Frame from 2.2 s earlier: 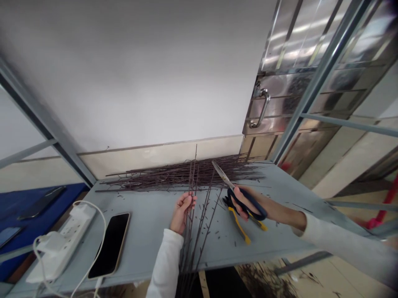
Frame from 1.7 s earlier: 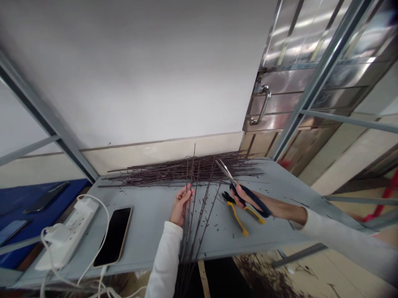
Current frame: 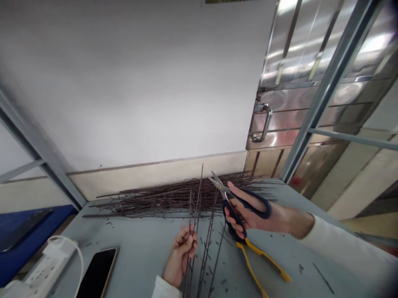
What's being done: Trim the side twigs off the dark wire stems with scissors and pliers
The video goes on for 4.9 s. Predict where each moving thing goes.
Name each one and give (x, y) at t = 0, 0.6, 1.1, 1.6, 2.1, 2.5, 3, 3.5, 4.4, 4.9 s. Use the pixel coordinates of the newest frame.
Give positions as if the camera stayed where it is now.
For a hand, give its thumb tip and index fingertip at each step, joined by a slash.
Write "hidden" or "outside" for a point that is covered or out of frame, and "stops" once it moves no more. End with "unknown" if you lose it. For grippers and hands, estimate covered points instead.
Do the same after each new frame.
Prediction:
dark-handled scissors: (231, 198) (223, 200) (214, 195) (213, 193) (222, 197) (229, 197) (223, 198) (221, 202) (243, 222) (254, 235)
dark branched wire stem: (193, 246) (194, 248) (191, 252) (189, 260) (192, 257) (192, 254) (193, 249) (192, 250) (193, 261) (197, 267)
left hand: (195, 238)/(194, 229) (194, 237)/(195, 229) (193, 231)/(192, 221) (190, 231)/(189, 220) (192, 230)/(192, 219) (193, 238)/(193, 227) (194, 238)/(196, 228) (195, 238)/(196, 229) (195, 239)/(196, 227) (201, 242)/(200, 233)
right hand: (231, 184)/(232, 217) (221, 186)/(222, 221) (214, 185)/(217, 213) (210, 179)/(215, 209) (222, 185)/(223, 217) (227, 189)/(224, 215) (221, 185)/(223, 217) (218, 187)/(224, 219) (237, 222)/(243, 236) (248, 247)/(256, 248)

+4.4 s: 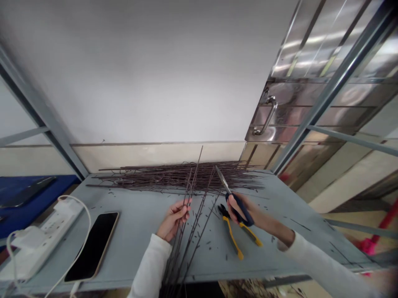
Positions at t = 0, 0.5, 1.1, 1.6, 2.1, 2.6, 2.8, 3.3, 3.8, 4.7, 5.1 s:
dark-handled scissors: (231, 196) (239, 206) (233, 183) (222, 186) (221, 208) (240, 187) (232, 189) (229, 189) (228, 189) (232, 192) (226, 207)
dark branched wire stem: (185, 223) (188, 227) (187, 219) (187, 220) (188, 222) (190, 220) (192, 218) (192, 220) (192, 221) (189, 218) (188, 220)
left hand: (188, 207)/(190, 199) (194, 209)/(193, 203) (189, 209)/(191, 207) (189, 209)/(190, 206) (191, 210)/(192, 207) (194, 205)/(193, 201) (197, 205)/(195, 201) (198, 206)/(196, 203) (198, 208)/(196, 204) (190, 208)/(189, 202) (190, 207)/(190, 201)
right hand: (226, 195)/(229, 208) (232, 214)/(239, 215) (229, 183)/(235, 201) (214, 189)/(223, 198) (213, 213)/(226, 211) (239, 194)/(247, 187) (233, 196)/(240, 189) (233, 195)/(237, 186) (235, 196)/(234, 187) (227, 200)/(237, 200) (218, 217)/(225, 214)

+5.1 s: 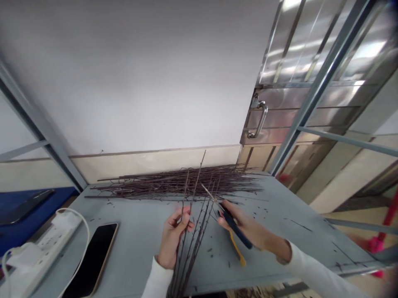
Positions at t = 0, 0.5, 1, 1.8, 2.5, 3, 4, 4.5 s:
dark-handled scissors: (224, 212) (212, 182) (207, 174) (211, 168) (212, 167) (224, 185) (216, 204) (213, 187)
dark branched wire stem: (188, 228) (187, 230) (182, 229) (181, 235) (184, 234) (185, 236) (186, 243) (182, 231)
left hand: (189, 214)/(188, 208) (192, 216)/(190, 210) (182, 220)/(185, 218) (177, 223)/(175, 222) (187, 230)/(178, 226) (186, 229)/(177, 224) (190, 218)/(184, 212) (189, 199)/(186, 195)
right hand: (216, 222)/(223, 219) (197, 188)/(204, 187) (190, 183)/(197, 180) (194, 176)/(202, 174) (195, 175)/(204, 172) (211, 185)/(217, 191) (214, 208)/(218, 206) (208, 194)/(215, 188)

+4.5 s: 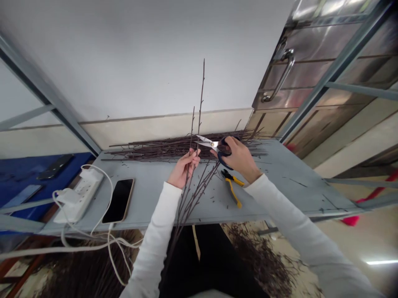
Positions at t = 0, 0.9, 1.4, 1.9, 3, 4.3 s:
dark-handled scissors: (219, 146) (220, 142) (222, 166) (338, 177) (256, 203) (238, 174)
dark branched wire stem: (189, 180) (188, 181) (187, 188) (197, 192) (200, 196) (211, 172)
left hand: (195, 156)/(193, 151) (195, 153)/(191, 148) (193, 174)/(186, 172) (194, 183)/(186, 183) (195, 194)/(188, 194) (193, 137)/(214, 141)
right hand: (213, 152)/(221, 147) (215, 148)/(223, 143) (219, 170)/(224, 166) (314, 162)/(305, 168) (244, 194)/(242, 202) (214, 172)/(222, 171)

